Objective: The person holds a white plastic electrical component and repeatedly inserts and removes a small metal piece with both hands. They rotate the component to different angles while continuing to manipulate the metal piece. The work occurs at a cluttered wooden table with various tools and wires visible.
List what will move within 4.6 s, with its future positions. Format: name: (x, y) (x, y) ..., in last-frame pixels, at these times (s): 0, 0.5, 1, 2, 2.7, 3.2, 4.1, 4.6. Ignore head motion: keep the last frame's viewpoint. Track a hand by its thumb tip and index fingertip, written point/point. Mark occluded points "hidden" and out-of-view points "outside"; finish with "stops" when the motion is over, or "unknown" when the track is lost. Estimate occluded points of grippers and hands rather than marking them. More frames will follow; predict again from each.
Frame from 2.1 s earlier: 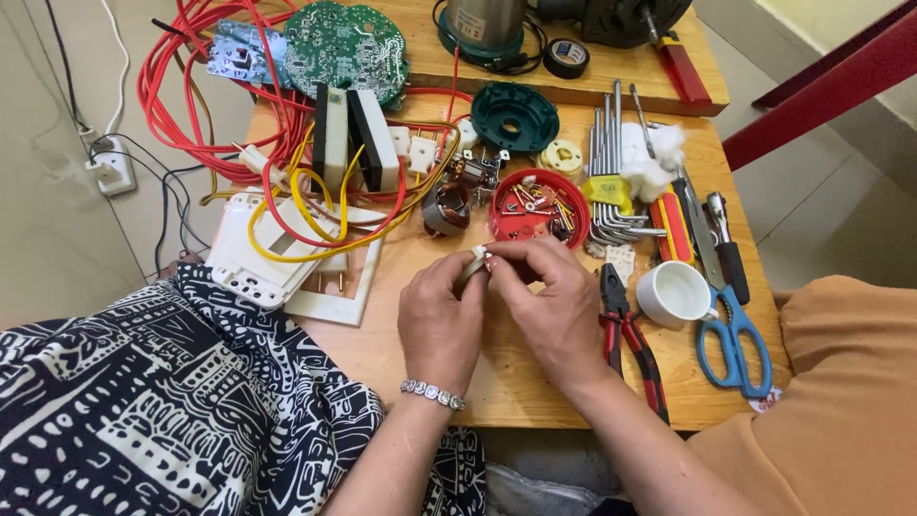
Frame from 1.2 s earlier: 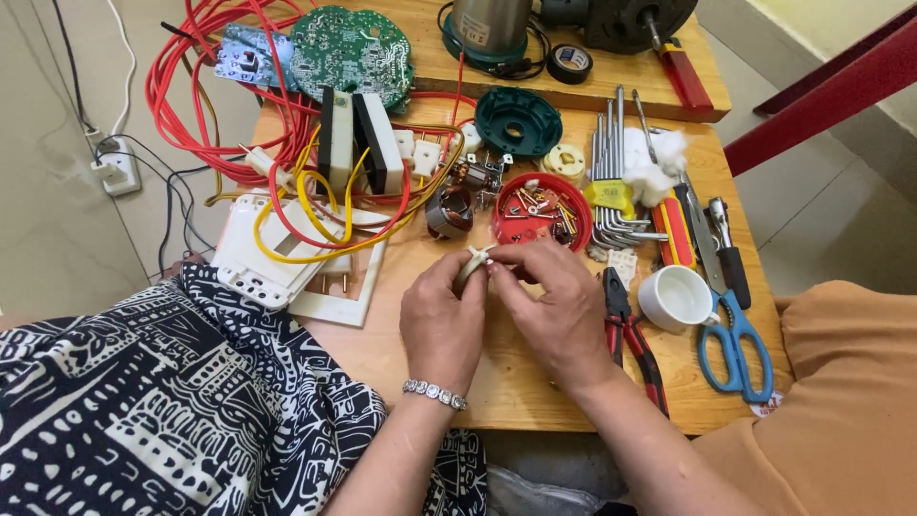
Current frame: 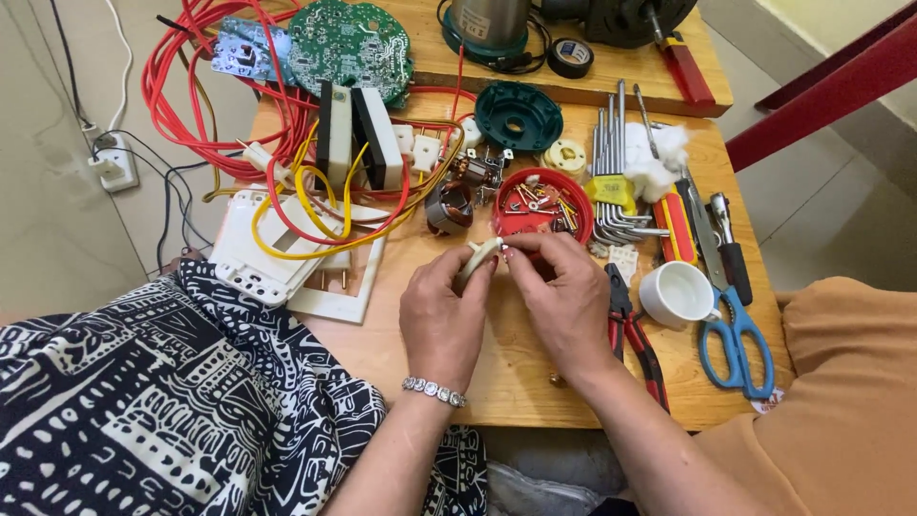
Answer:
small white cotton-like piece: (499, 244) (486, 246) (497, 241) (498, 237) (496, 240) (497, 235) (518, 238) (513, 240)
left hand: (489, 268)/(480, 260) (494, 270)/(477, 250) (490, 265)/(488, 250) (489, 263)/(490, 253) (486, 259)/(481, 248) (493, 262)/(488, 249) (502, 269)/(508, 256) (500, 271)/(505, 256)
right hand: (510, 254)/(502, 241) (497, 253)/(490, 239) (510, 250)/(503, 239) (510, 253)/(504, 241) (510, 257)/(504, 248) (505, 250)/(503, 238) (527, 235)/(521, 233) (514, 244)/(516, 235)

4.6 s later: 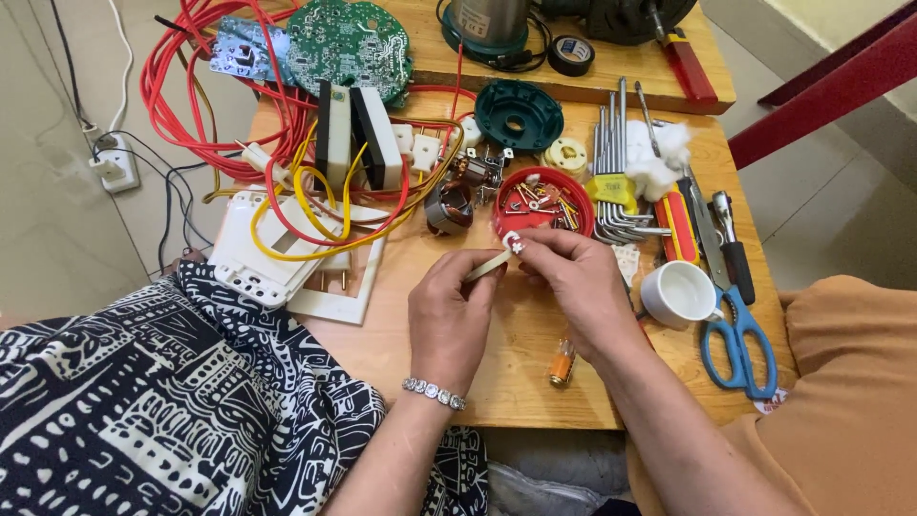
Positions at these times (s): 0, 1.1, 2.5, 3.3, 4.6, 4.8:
left hand: (498, 272)/(504, 257) (494, 267)/(484, 250) (494, 272)/(492, 255) (497, 270)/(480, 256) stops

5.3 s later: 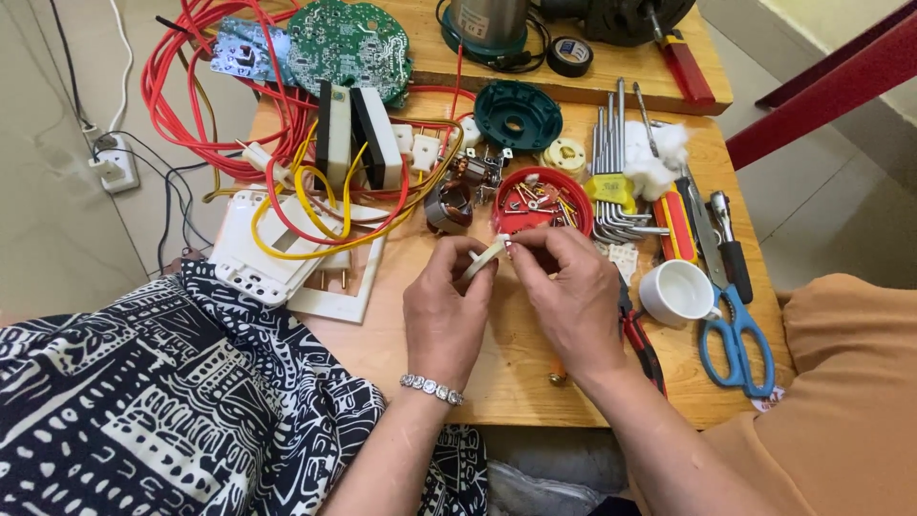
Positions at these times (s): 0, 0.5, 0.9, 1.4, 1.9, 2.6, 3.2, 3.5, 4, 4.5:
small white cotton-like piece: (503, 241) (493, 244) (502, 239) (499, 241) (504, 243) (494, 244) (484, 252) (495, 244) (510, 241) (506, 239)
left hand: (492, 266)/(483, 252) (488, 266)/(481, 247) (490, 268)/(485, 251) (490, 261)/(477, 255) (489, 264)/(464, 237) (490, 268)/(464, 233) (489, 278)/(479, 231) (499, 273)/(486, 257) (498, 270)/(487, 237) (495, 267)/(487, 251)
right hand: (515, 249)/(511, 242) (502, 255)/(498, 245) (510, 252)/(509, 239) (508, 254)/(503, 242) (517, 254)/(511, 241) (504, 254)/(498, 242) (493, 260)/(486, 249) (506, 254)/(499, 243) (524, 251)/(518, 238) (519, 257)/(513, 245)

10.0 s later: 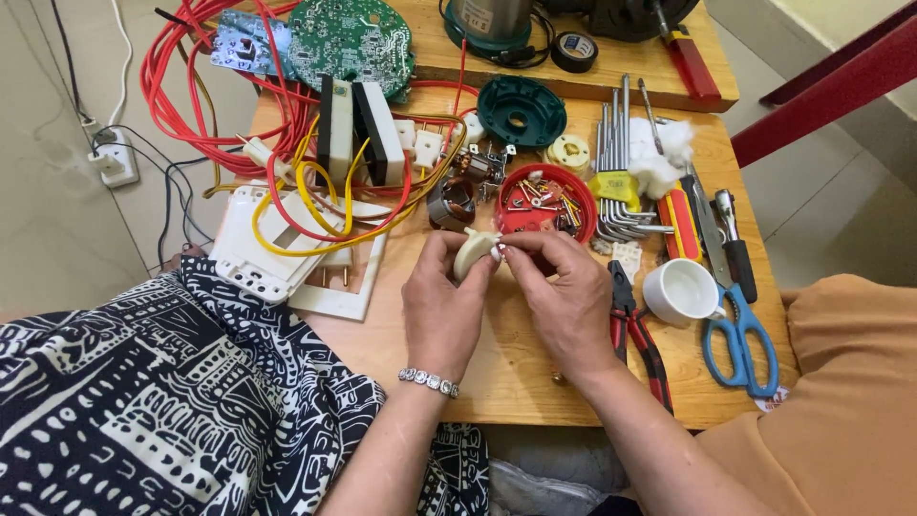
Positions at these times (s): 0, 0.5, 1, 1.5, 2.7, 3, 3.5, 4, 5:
small white cotton-like piece: (496, 249) (494, 246) (496, 242) (511, 229) (509, 238) (481, 249) (490, 246) (508, 238) (501, 238)
left hand: (492, 264)/(476, 247) (496, 265)/(483, 253) (498, 268)/(487, 256) (503, 272)/(496, 261) (498, 267)/(493, 260) (488, 270)/(477, 260) (492, 262)/(466, 250) (500, 262)/(459, 237) (493, 266)/(493, 249)
right hand: (506, 249)/(500, 239) (503, 247)/(497, 235) (502, 248)/(498, 234) (516, 235)/(510, 218) (521, 242)/(511, 235) (491, 253)/(484, 242) (493, 252)/(494, 240) (516, 246)/(514, 239) (507, 248)/(509, 239)

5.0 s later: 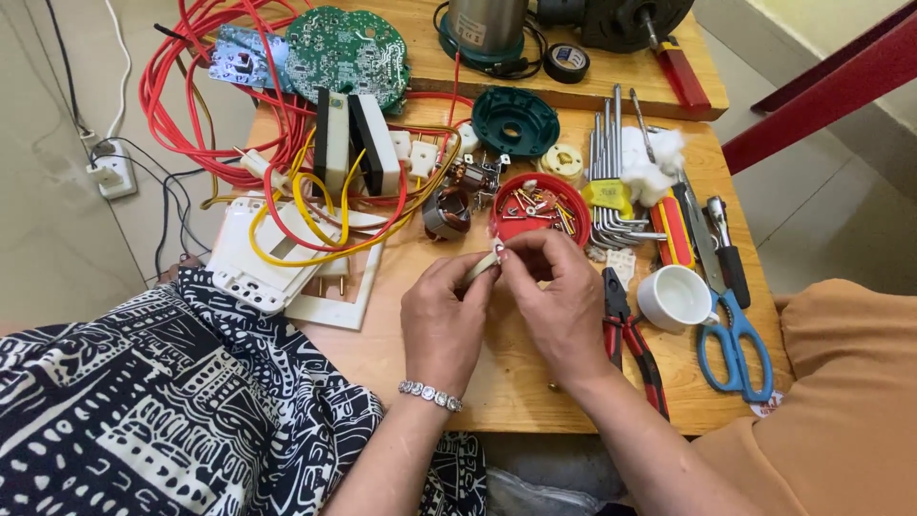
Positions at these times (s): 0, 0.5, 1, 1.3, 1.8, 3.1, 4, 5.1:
right hand: (504, 256)/(505, 248) (507, 257)/(506, 249) (497, 256)/(498, 248) (495, 258)/(494, 249) (498, 257)/(497, 248) (522, 245)/(510, 226) (490, 263)/(487, 251) (504, 260)/(496, 249)

